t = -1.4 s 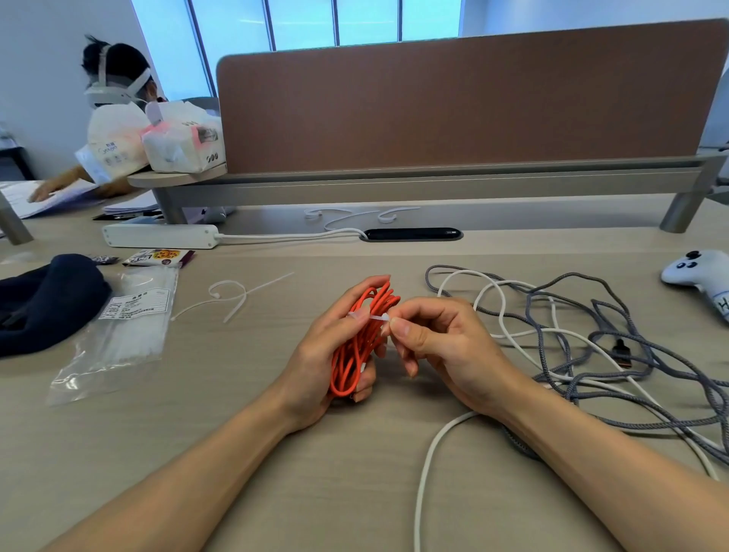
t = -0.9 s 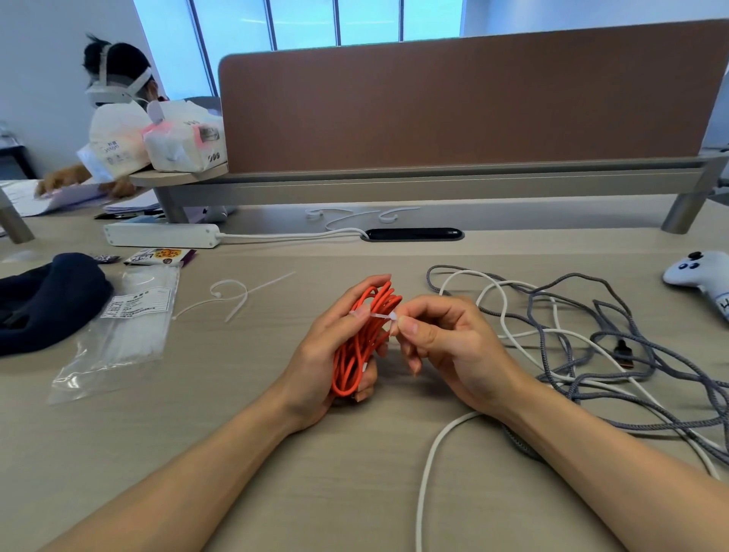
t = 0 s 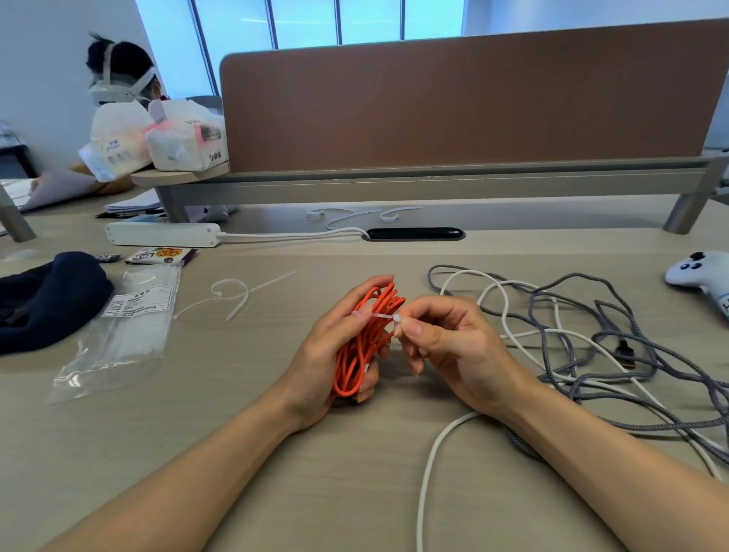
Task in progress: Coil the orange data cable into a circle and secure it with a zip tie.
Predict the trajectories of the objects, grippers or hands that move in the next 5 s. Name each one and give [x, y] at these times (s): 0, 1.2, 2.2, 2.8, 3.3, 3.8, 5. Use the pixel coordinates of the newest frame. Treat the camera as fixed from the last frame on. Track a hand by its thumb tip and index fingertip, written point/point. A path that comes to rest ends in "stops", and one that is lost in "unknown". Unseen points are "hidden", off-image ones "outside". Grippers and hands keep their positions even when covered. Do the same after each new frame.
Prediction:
orange coiled data cable: [364, 339] [370, 344] [355, 297] [361, 295] [355, 295] [350, 291] [367, 305]
white zip tie: [386, 318] [374, 323] [354, 326] [355, 324] [359, 312] [337, 324] [352, 333]
left hand: [374, 312]/[399, 279] [397, 330]/[409, 289] [344, 324]/[339, 265] [349, 328]/[353, 266] [372, 323]/[332, 269] [340, 313]/[337, 292] [360, 328]/[350, 323]
right hand: [400, 325]/[393, 336] [384, 328]/[386, 343] [363, 333]/[382, 362] [366, 330]/[373, 362] [378, 317]/[386, 353] [350, 341]/[364, 382] [344, 339]/[369, 374]

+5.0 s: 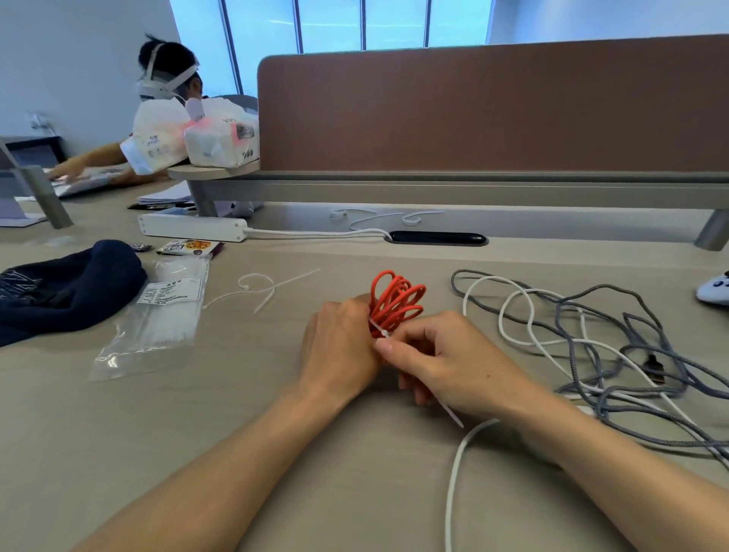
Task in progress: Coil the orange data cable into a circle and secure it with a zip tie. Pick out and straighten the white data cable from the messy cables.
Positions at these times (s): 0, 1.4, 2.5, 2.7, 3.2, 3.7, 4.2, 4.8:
orange coiled data cable: [394, 305] [401, 292] [364, 267] [366, 270] [368, 280] stops
white zip tie: [382, 331] [391, 314] [378, 280] [383, 284] stops
white data cable: [558, 347] [558, 347] [558, 347] [558, 347] [558, 347] [486, 345] [397, 462] [422, 400]
gray braided cable: [624, 368] [624, 368] [624, 368] [624, 368] [624, 368] [694, 388] outside outside
left hand: [387, 327]/[378, 321] [390, 318]/[379, 325] [366, 277]/[351, 281] [380, 281]/[347, 265] [516, 383]/[467, 390] [436, 331]/[444, 331] [362, 283]/[388, 264] [314, 325]/[307, 296]
right hand: [376, 337]/[399, 372] [406, 324]/[410, 358] [428, 328]/[426, 341] [428, 328]/[426, 342] [565, 231]/[556, 253] [535, 365]/[531, 369] outside/[472, 537] [501, 411]/[485, 415]

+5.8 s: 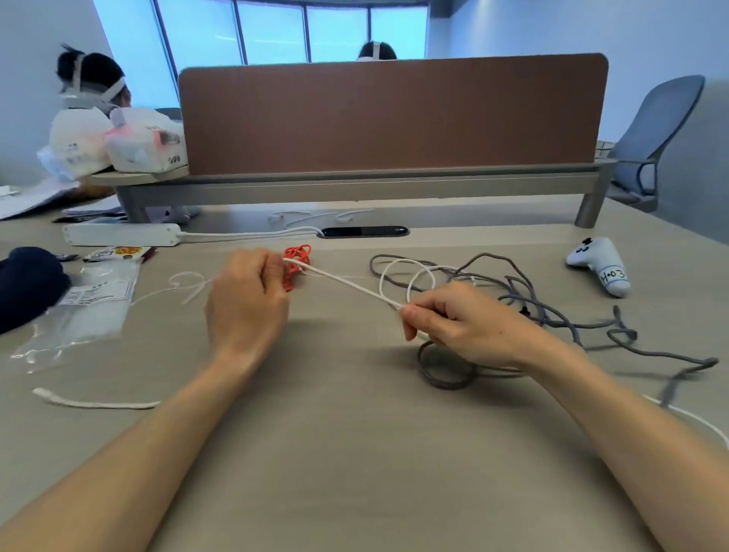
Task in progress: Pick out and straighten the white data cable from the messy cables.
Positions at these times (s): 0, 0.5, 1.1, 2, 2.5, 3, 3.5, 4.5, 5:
white data cable: [355, 287] [356, 273] [353, 267] [383, 317] [382, 326] [359, 284] [343, 278] [386, 306] [366, 284]
gray braided cable: [526, 316] [526, 316] [526, 316] [526, 316] [526, 316] [523, 329] [517, 335] [514, 359] [518, 355]
left hand: [271, 254]/[281, 263] [280, 259]/[290, 270] [260, 249]/[275, 262] [375, 314]/[374, 324] [394, 326]/[396, 307] [327, 279]/[336, 254] [284, 258]/[289, 245] [366, 300]/[355, 315] [316, 267]/[319, 293]
right hand: [397, 308]/[408, 339] [408, 293]/[413, 321] [408, 291]/[412, 316] [385, 312]/[385, 324] [385, 316]/[385, 331] [393, 314]/[398, 332] [409, 302]/[413, 322] [390, 315]/[395, 323] [428, 299]/[432, 301]

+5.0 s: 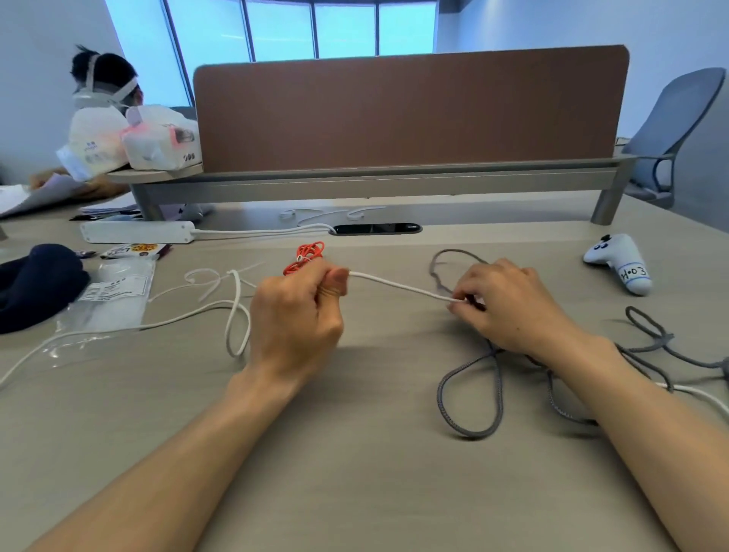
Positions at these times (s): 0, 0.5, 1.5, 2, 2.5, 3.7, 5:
white data cable: [382, 281] [312, 307] [266, 290] [255, 294] [261, 290] [287, 287] [334, 305]
gray braided cable: [541, 353] [555, 347] [545, 346] [542, 344] [552, 338] stops
left hand: [336, 263]/[339, 289] [412, 323]/[409, 305] [369, 304]/[375, 286] [344, 278]/[349, 309] [376, 287]/[371, 308] [371, 283]/[367, 267] [338, 257]/[354, 287]
right hand: [446, 295]/[449, 298] [419, 309]/[423, 311] [429, 309]/[445, 329] [449, 305]/[455, 313] [414, 299]/[421, 315] [411, 298]/[406, 330] [357, 361]/[368, 387]

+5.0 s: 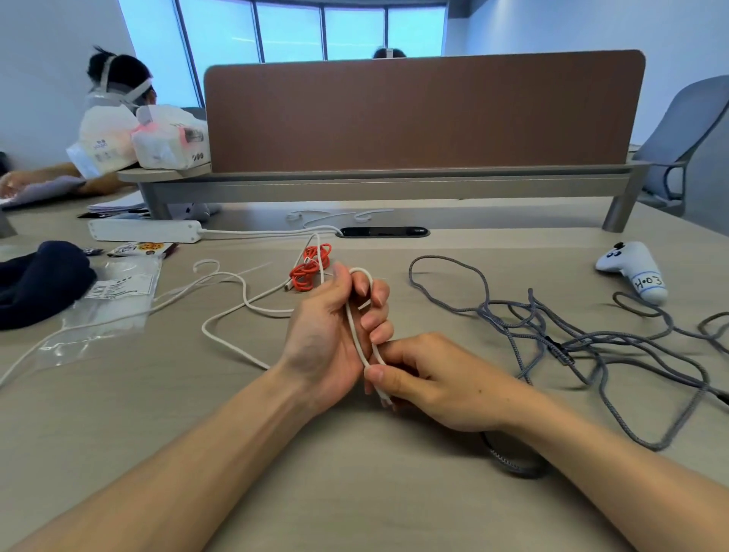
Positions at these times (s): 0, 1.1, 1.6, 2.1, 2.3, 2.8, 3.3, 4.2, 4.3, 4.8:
white data cable: [342, 310] [329, 331] [364, 318] [384, 327] [373, 325] [363, 301] [340, 300] [292, 309] [294, 309] [301, 318]
left hand: [347, 261]/[363, 291] [292, 233]/[314, 269] [373, 264]/[382, 305] [420, 307]/[414, 353] [400, 295]/[396, 331] [387, 278]/[393, 314] [348, 260]/[351, 272] [274, 238]/[287, 261] [281, 237]/[291, 273] [302, 278]/[281, 280]
right hand: [364, 367]/[375, 395] [401, 328]/[420, 344] [432, 276]/[417, 304] [424, 280]/[428, 313] [424, 279]/[435, 327] [409, 299]/[412, 333] [392, 315]/[420, 359] [429, 310]/[432, 331] [430, 314]/[434, 333] [397, 356]/[392, 353]

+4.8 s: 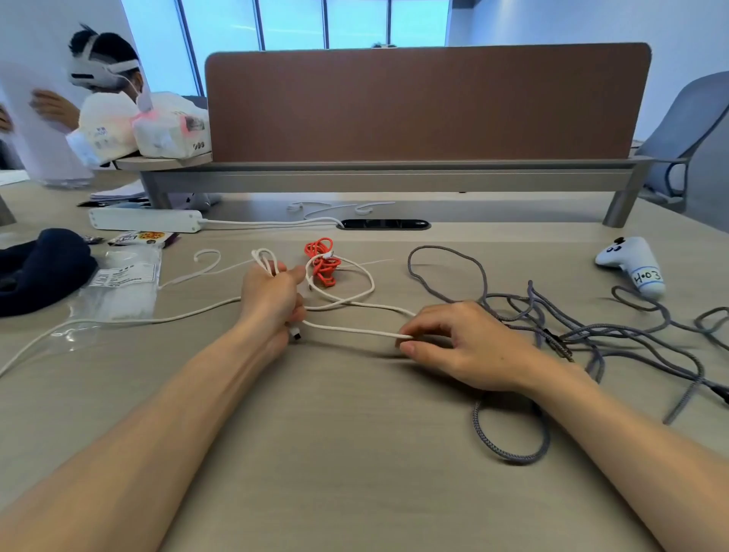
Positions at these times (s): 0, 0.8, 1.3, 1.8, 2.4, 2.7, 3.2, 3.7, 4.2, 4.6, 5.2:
white data cable: [303, 307] [309, 309] [323, 292] [396, 311] [341, 278] [353, 280] [369, 275] [304, 261] [333, 270] [396, 298] [359, 273]
left hand: [303, 269]/[283, 270] [335, 285]/[299, 278] [328, 221]/[329, 253] [435, 317]/[411, 322] [344, 217]/[358, 251] [366, 227]/[373, 262] [406, 255]/[402, 278] [303, 207]/[311, 238] [337, 206]/[347, 250] [443, 299]/[415, 324] [388, 241]/[376, 282]
right hand: [397, 346]/[393, 343] [400, 338]/[394, 345] [451, 278]/[450, 295] [465, 255]/[457, 246] [434, 270]/[434, 307] [425, 277]/[416, 309] [405, 291]/[418, 329] [465, 257]/[470, 300] [481, 237]/[448, 251] [451, 260]/[411, 264] [441, 263]/[426, 283]

